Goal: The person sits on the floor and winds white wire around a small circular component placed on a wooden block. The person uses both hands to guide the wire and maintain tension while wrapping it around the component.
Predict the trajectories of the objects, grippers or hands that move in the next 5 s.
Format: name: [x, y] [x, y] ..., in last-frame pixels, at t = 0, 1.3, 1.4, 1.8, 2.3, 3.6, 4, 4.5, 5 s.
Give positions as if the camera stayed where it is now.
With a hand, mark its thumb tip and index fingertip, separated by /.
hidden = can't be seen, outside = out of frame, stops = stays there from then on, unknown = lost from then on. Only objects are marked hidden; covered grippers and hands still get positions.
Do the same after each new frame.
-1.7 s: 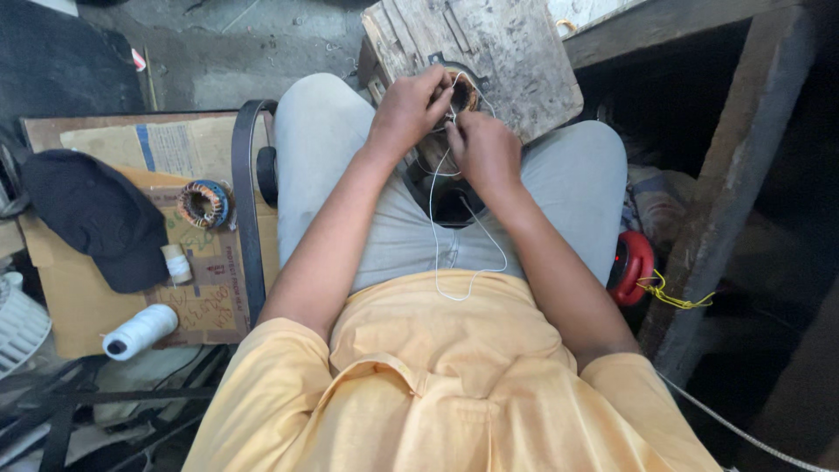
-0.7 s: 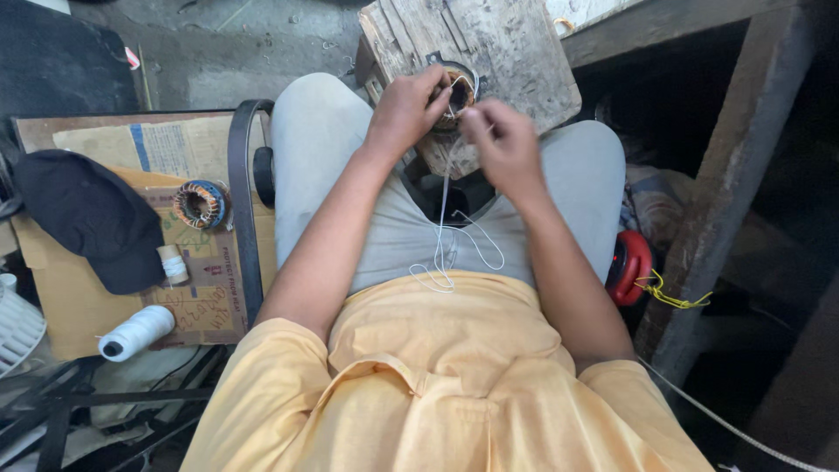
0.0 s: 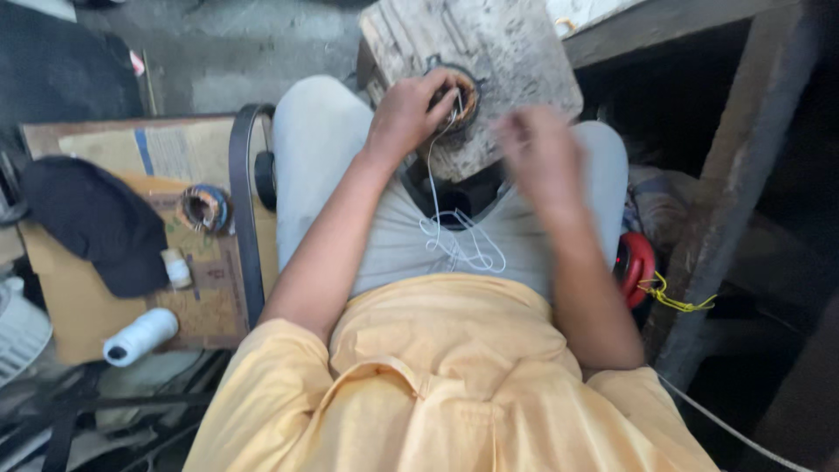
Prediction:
copper-wound stator in dark metal housing: [451, 97] [449, 85] [452, 86] [448, 87] [442, 80] [446, 87] [445, 88] stops
length of white string: [439, 226] [452, 213] [458, 210] [467, 200] [471, 148] [542, 43] [540, 46] [532, 17] [533, 15]
left hand: [456, 92]/[451, 83] [453, 118]/[450, 100] [452, 120]/[449, 103] [450, 120]/[450, 102] [452, 115]/[448, 100] [457, 94]/[446, 92] stops
right hand: [493, 125]/[512, 123] [494, 97]/[490, 119] [480, 103]/[477, 122] [521, 69]/[517, 93] outside/[476, 8] [472, 196]/[457, 194] [436, 210]/[445, 199] [431, 216]/[446, 206] [448, 197]/[453, 188]

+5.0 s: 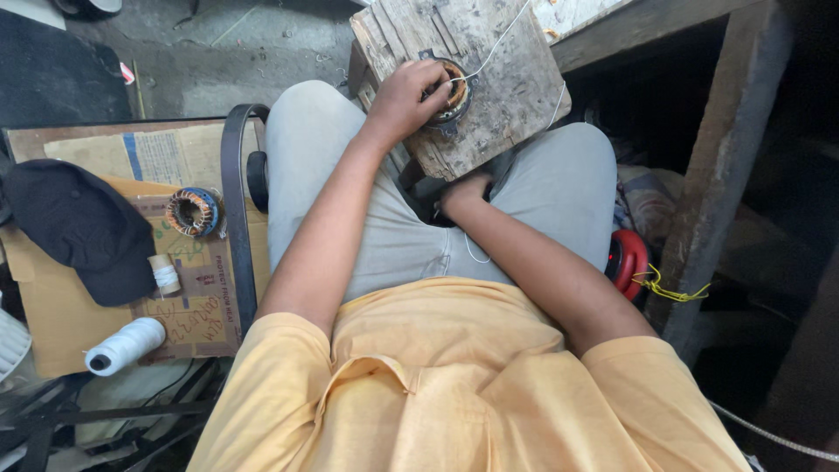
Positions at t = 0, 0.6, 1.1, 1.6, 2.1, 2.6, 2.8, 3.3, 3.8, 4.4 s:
length of white string: [522, 16] [523, 14] [521, 17] [513, 22] [506, 26] [506, 27] [507, 26] [508, 26] [520, 15] [524, 3]
left hand: [449, 88]/[439, 88] [450, 89]/[441, 88] [441, 79]/[434, 81] [436, 72]/[429, 76] [437, 75]/[430, 77] [438, 75]/[430, 78] [438, 75]/[430, 78] [440, 84]/[430, 83] [444, 101]/[437, 95] [442, 91]/[440, 88]
right hand: [444, 200]/[449, 191] [408, 203]/[397, 199] [411, 204]/[406, 198] [480, 118]/[474, 117] [467, 116]/[466, 91] [468, 118]/[468, 108] [467, 117]/[465, 105] [463, 118]/[468, 110] [452, 120]/[463, 118] [457, 124]/[457, 114]

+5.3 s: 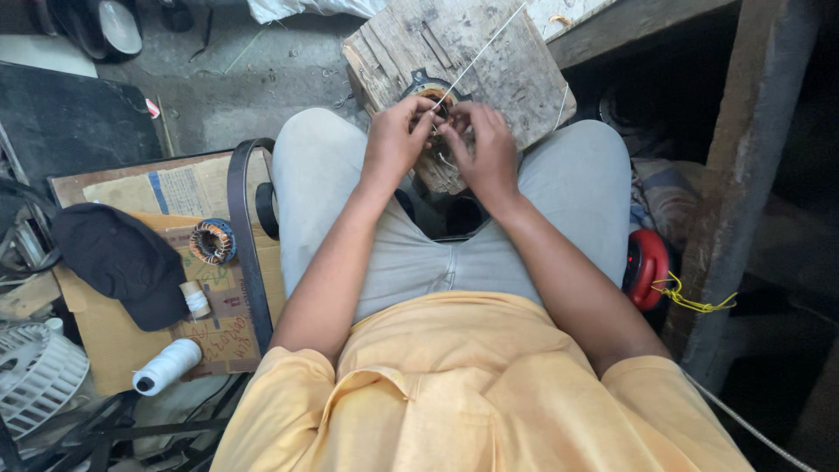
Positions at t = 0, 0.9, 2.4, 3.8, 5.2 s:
length of white string: [505, 26] [483, 203] [510, 151] [530, 96] [519, 108]
right hand: [442, 127]/[454, 111] [626, 345]/[611, 355] [503, 227]/[517, 198] [602, 161]/[576, 136] [456, 133]/[457, 146]

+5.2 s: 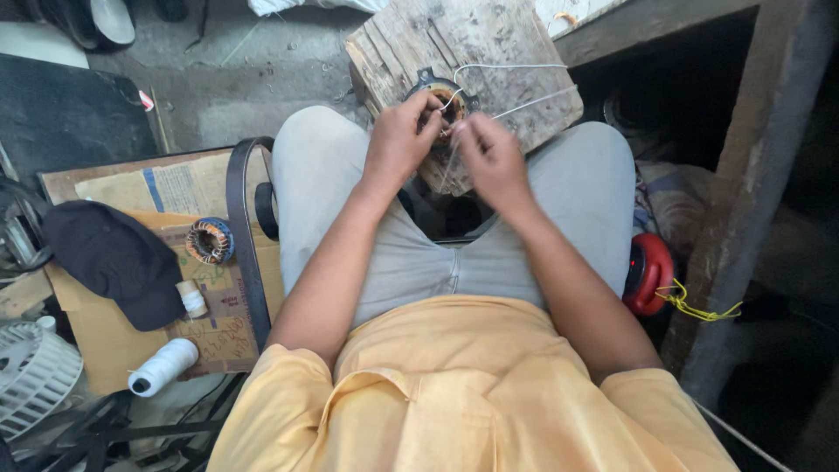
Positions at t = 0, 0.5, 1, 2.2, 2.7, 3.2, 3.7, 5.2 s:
length of white string: [524, 104] [463, 235] [444, 235] [524, 213] [514, 224] [513, 222] [477, 225] [484, 221]
left hand: [440, 113]/[437, 105] [440, 114]/[436, 104] [440, 115]/[438, 106] [448, 113]/[446, 103] [447, 114]/[446, 101] [447, 111]/[445, 106] [443, 112]/[443, 107] [449, 144]/[451, 114]
right hand: [459, 129]/[460, 142] [523, 308]/[525, 277] [445, 150]/[462, 158] [585, 128]/[599, 128] [471, 95]/[473, 87] [494, 107]/[499, 99] [460, 141]/[478, 123] [459, 112]/[453, 133]

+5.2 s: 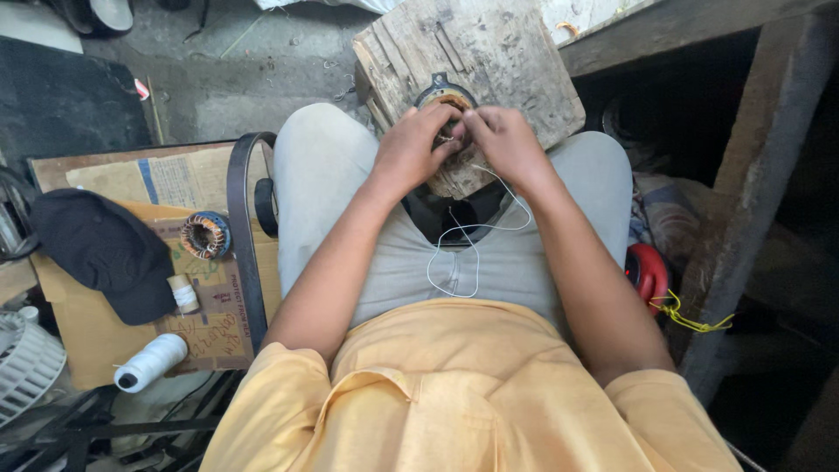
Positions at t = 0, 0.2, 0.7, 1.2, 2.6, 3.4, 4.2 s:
length of white string: [485, 226] [483, 225] [467, 226] [487, 227] [515, 133] [510, 133] [512, 147]
left hand: [453, 147]/[457, 118] [453, 142]/[451, 123] [454, 138]/[460, 117] [454, 141]/[457, 124] [456, 113]/[446, 118] stops
right hand: [464, 116]/[457, 136] [460, 111]/[457, 134] [482, 160]/[486, 176] [501, 142]/[498, 165] [494, 189]/[478, 187] [459, 230]/[456, 213] [500, 212]/[487, 208]

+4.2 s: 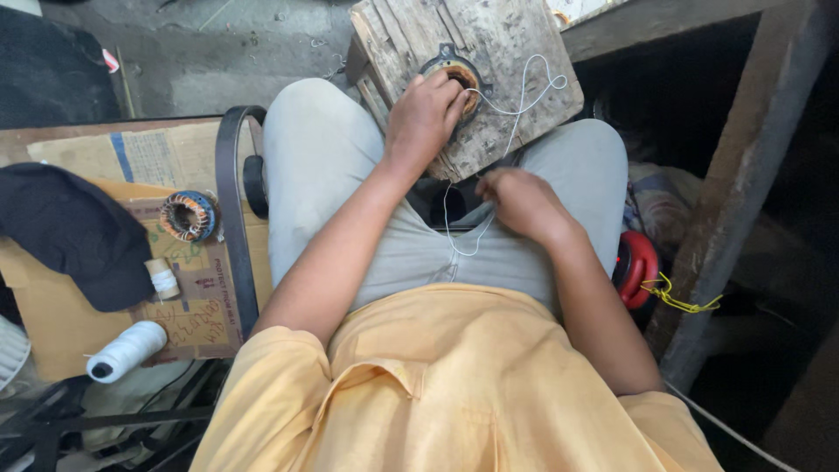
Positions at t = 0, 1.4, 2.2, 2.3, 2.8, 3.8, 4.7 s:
copper-wound stator in dark metal housing: [451, 89] [450, 91] [443, 96] [444, 95] [444, 94] [431, 82] [434, 81]
length of white string: [514, 131] [508, 116] [504, 117] [503, 117] [516, 109] [523, 99] [523, 100]
left hand: [465, 97]/[454, 101] [463, 101]/[453, 102] [451, 96]/[442, 97] [451, 100]/[442, 99] [445, 90]/[440, 93] [432, 71]/[430, 77] [437, 73]/[433, 82]
right hand: [498, 198]/[485, 193] [514, 80]/[510, 77] [502, 83]/[508, 79] [501, 81]/[508, 76] [609, 60]/[606, 60] [447, 110]/[456, 104] [442, 110]/[458, 106]

